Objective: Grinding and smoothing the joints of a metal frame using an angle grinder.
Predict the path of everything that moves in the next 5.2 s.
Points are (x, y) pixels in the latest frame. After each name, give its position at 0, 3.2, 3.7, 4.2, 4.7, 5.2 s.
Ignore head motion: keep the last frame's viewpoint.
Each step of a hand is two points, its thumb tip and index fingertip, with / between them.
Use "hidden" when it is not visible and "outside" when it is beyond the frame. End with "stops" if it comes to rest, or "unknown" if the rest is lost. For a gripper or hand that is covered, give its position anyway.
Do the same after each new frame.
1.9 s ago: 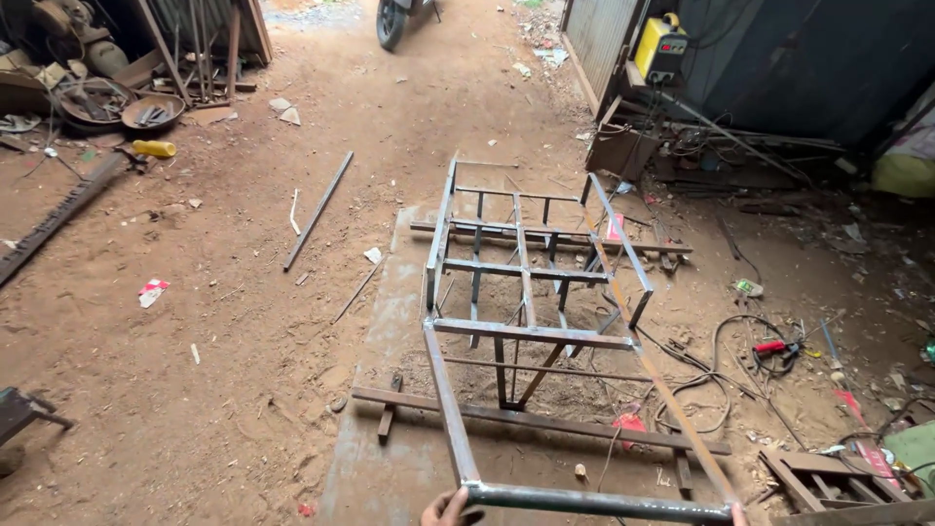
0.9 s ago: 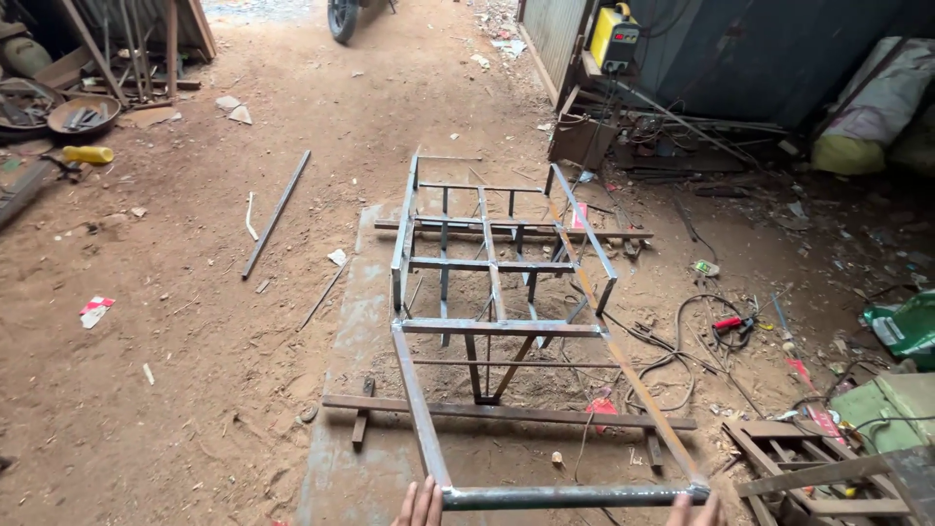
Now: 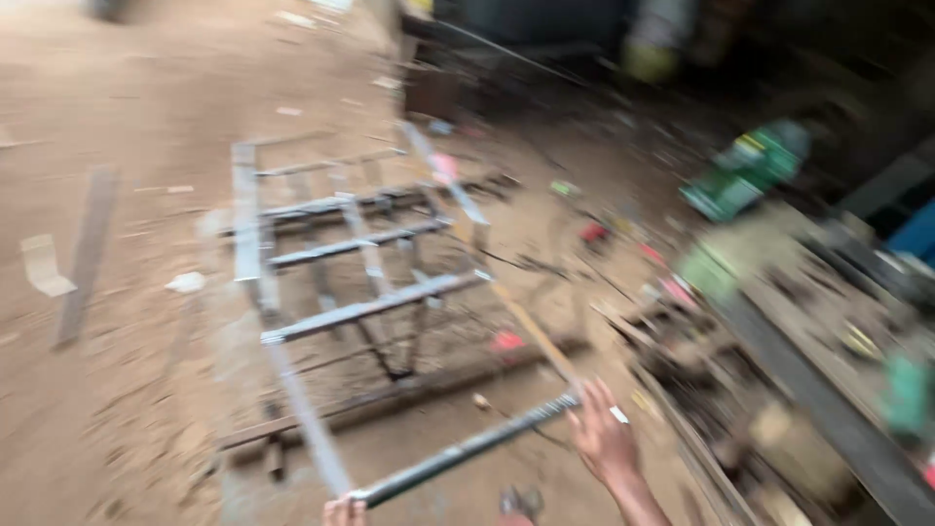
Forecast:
green angle grinder with yellow disc: (906, 394) (641, 301) (602, 414) (579, 487) stops
left hand: (380, 487)/(373, 463) (629, 378)/(596, 381) (605, 359)/(575, 390) (537, 408)/(518, 436) (540, 410)/(528, 437) (533, 413)/(514, 431)

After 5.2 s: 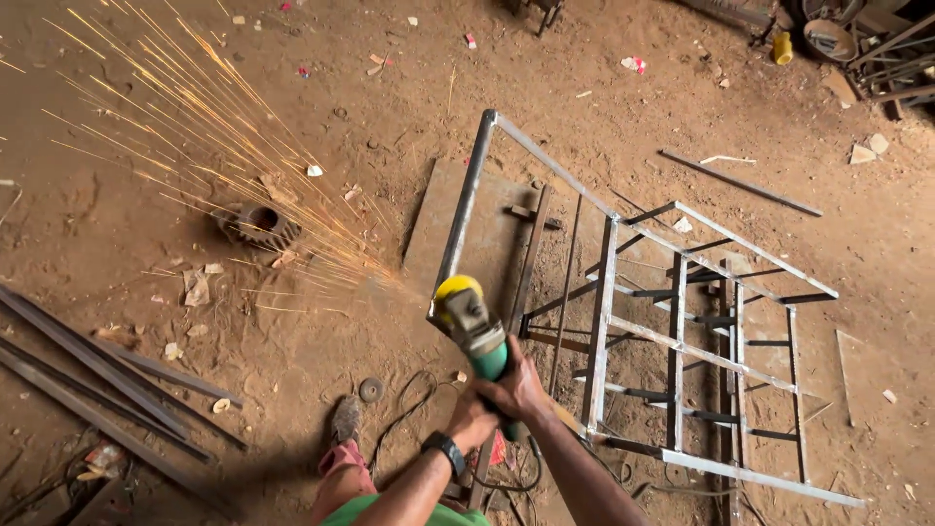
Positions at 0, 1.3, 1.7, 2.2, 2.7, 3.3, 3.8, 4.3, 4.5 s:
green angle grinder with yellow disc: (485, 352) (495, 356) (485, 368) (520, 399) (519, 404) (518, 389) (531, 403) (504, 345) (502, 353)
left hand: (511, 399)/(504, 374) (513, 422)/(510, 393) (512, 439)/(511, 419) (522, 467)/(521, 433) (504, 472)/(509, 448) (470, 448)/(484, 423) (474, 448)/(490, 421) (442, 349)/(465, 331) (443, 359)/(464, 335)
right hand: (476, 381)/(495, 343) (480, 379)/(506, 343) (474, 394)/(490, 359) (504, 427)/(530, 396) (500, 424)/(543, 398) (491, 385)/(539, 383) (515, 392)/(543, 392) (519, 355)/(515, 352) (522, 359)/(512, 357)

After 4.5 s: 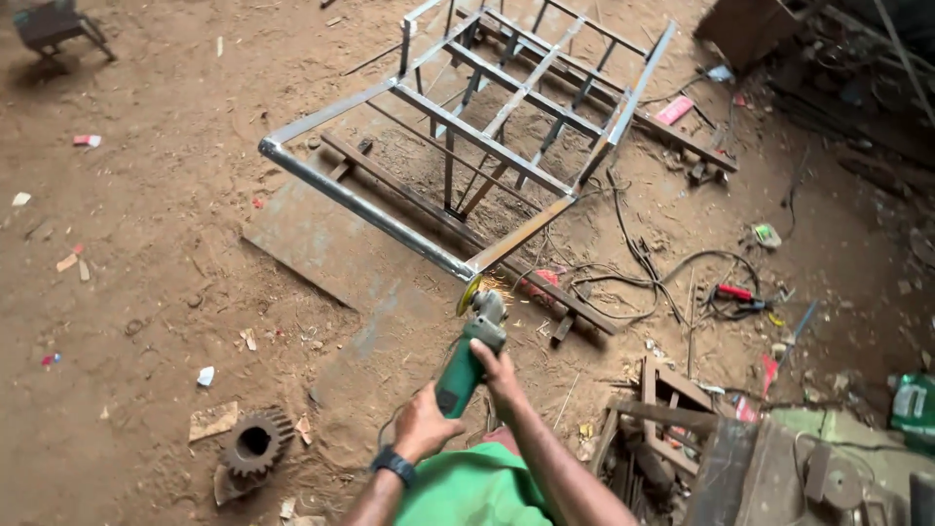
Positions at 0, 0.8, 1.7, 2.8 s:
green angle grinder with yellow disc: (467, 361) (481, 354) (525, 331) (657, 340)
left hand: (461, 426)/(443, 395) (482, 426)/(471, 404) (541, 405)/(531, 375) (610, 419)/(601, 376)
right hand: (478, 346)/(474, 345) (467, 356)/(479, 348) (512, 353)/(532, 324) (628, 342)/(633, 335)

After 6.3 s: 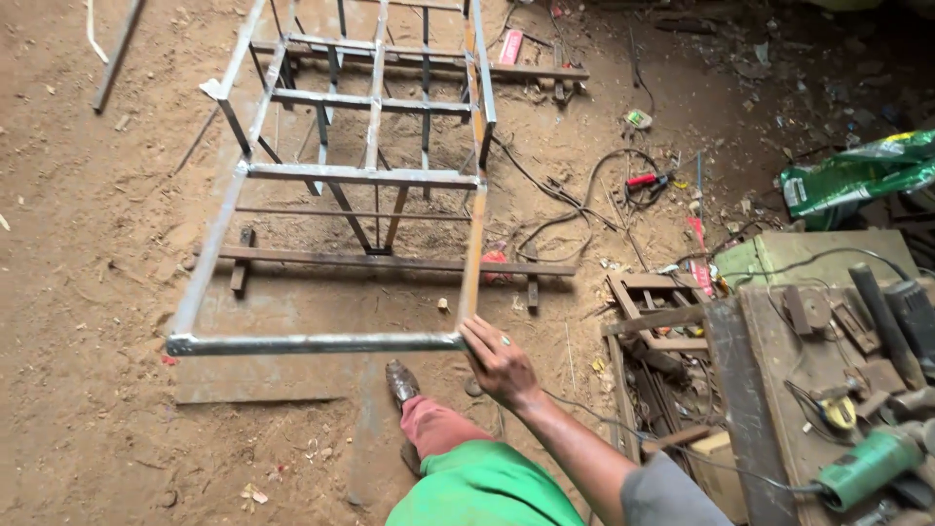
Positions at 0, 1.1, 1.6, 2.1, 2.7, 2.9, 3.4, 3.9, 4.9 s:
green angle grinder with yellow disc: (877, 462) (877, 462) (877, 462) (877, 462) (877, 462) (877, 462) (838, 427) (845, 448) (721, 452)
right hand: (466, 352)/(464, 325) (493, 342)/(507, 325) (481, 363)/(509, 337) (503, 382)/(510, 368) (635, 484)/(639, 486) (768, 514)/(767, 518) (811, 416)/(838, 452) (801, 435)/(837, 469) (741, 471)/(688, 399)

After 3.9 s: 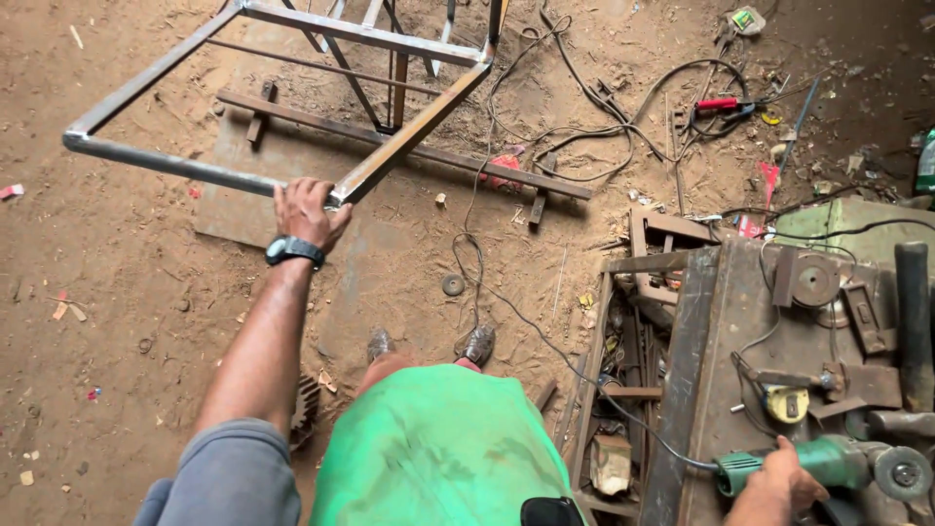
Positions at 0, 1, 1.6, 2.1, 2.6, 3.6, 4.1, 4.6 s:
green angle grinder with yellow disc: (818, 463) (513, 362) (327, 281) (365, 269) (361, 265) (360, 272) (340, 262) (337, 264)
left hand: (350, 207)/(330, 185) (385, 238)/(345, 195) (386, 366)/(392, 327) (424, 351)/(445, 317) (416, 347)/(407, 306) (409, 360)/(419, 329) (391, 352)/(416, 332) (396, 360)/(416, 330)
right hand: (779, 438)/(808, 486) (559, 401)/(550, 316) (334, 290)/(392, 270) (374, 282)/(418, 254) (390, 271)/(402, 268) (396, 269)/(404, 269) (367, 268)/(396, 260) (363, 263)/(389, 254)

